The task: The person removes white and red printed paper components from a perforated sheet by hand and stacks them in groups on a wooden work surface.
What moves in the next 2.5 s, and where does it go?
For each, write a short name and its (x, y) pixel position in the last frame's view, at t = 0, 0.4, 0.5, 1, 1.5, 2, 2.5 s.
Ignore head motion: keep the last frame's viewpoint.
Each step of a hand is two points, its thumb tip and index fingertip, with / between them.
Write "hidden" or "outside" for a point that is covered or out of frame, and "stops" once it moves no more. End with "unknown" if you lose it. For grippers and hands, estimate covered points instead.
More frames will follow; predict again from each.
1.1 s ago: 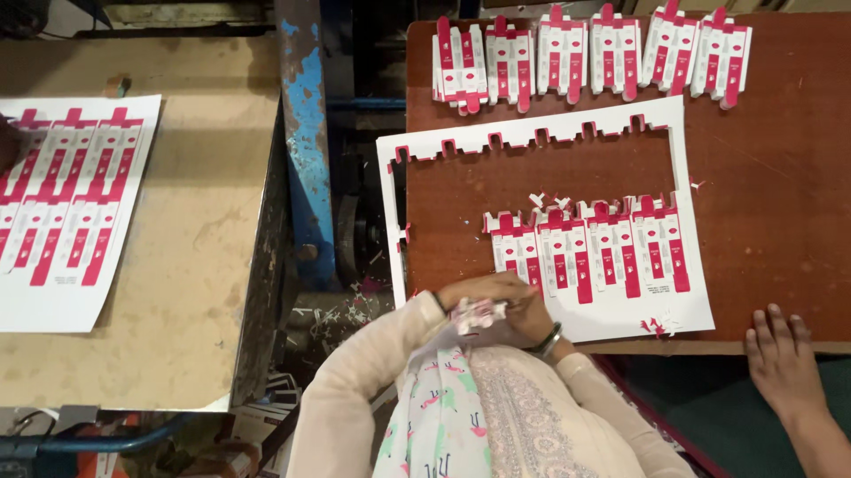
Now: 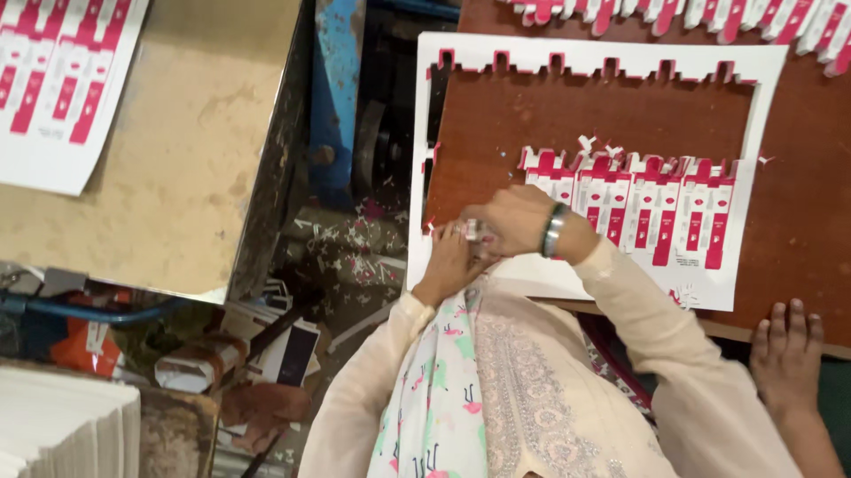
bunch of white and red printed carton blanks: (473, 232) (528, 238) (529, 228) (538, 249) (529, 228) (611, 179) (629, 240)
left hand: (495, 254)/(473, 226) (499, 254)/(469, 209) (500, 253)/(471, 208) (509, 263)/(483, 211) (503, 257)/(485, 211) (507, 253)/(478, 203) (568, 276)/(571, 241)
right hand: (492, 244)/(484, 218) (545, 232)/(550, 225) (553, 226)/(559, 218) (564, 239)/(569, 231) (533, 229)/(532, 224) (670, 164)/(682, 160) (708, 223)/(707, 210)

